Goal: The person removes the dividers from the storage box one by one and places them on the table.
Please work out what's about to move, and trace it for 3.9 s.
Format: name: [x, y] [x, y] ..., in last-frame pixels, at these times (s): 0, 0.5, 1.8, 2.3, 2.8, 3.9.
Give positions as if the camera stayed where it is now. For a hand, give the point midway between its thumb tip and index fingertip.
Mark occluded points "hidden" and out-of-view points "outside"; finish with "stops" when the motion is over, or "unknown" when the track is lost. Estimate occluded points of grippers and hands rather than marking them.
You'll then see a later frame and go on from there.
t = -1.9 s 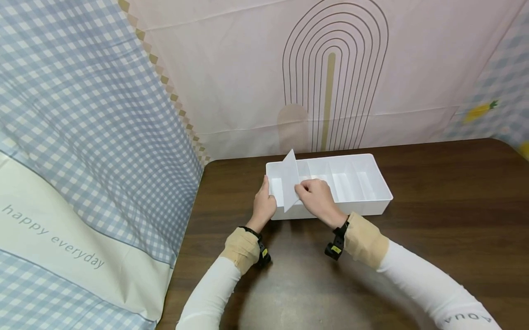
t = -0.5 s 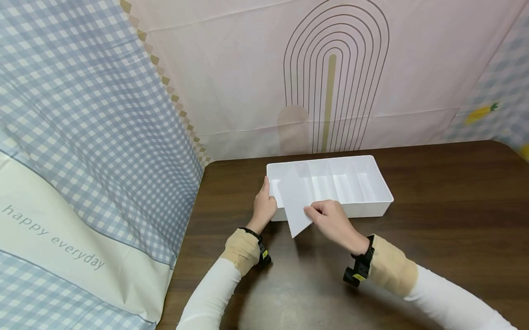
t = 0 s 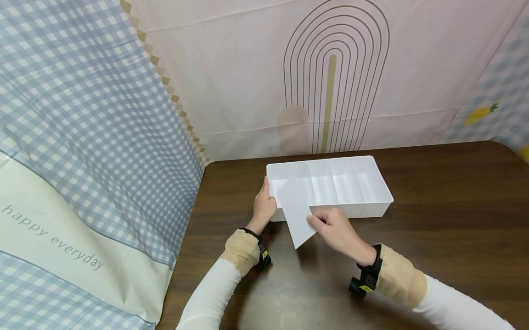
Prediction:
white plastic divider: [297, 212] [298, 218] [303, 240] [304, 245] [305, 248] [306, 251]
right hand: [319, 224] [320, 231] [325, 250] [325, 255] [325, 257] [326, 264]

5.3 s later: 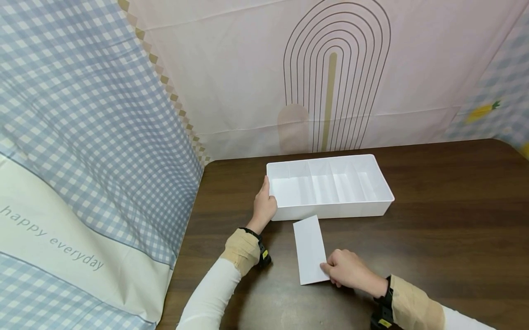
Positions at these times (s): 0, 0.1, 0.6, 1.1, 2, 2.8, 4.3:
right hand: [328, 274] [328, 274] [328, 273] [329, 273] [329, 275] [331, 264] [327, 256]

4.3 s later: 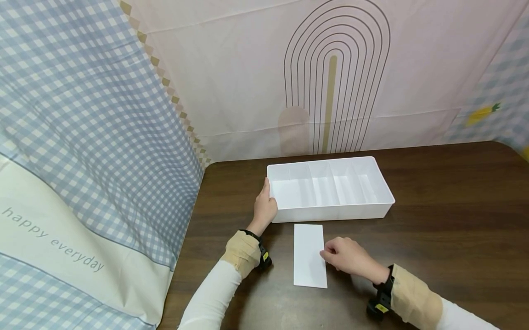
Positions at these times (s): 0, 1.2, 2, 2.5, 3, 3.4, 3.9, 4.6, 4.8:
right hand: [328, 258] [327, 245] [328, 239] [329, 236] [328, 233] [330, 229] [331, 226] [331, 219] [330, 217]

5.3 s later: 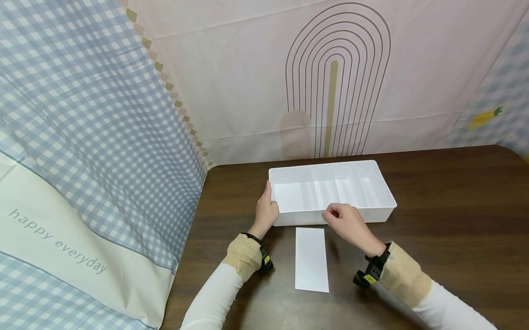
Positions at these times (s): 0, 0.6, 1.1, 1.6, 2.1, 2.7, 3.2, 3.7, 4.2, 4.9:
right hand: [328, 217] [325, 213] [325, 211] [323, 209] [321, 207] [319, 204] [319, 202] stops

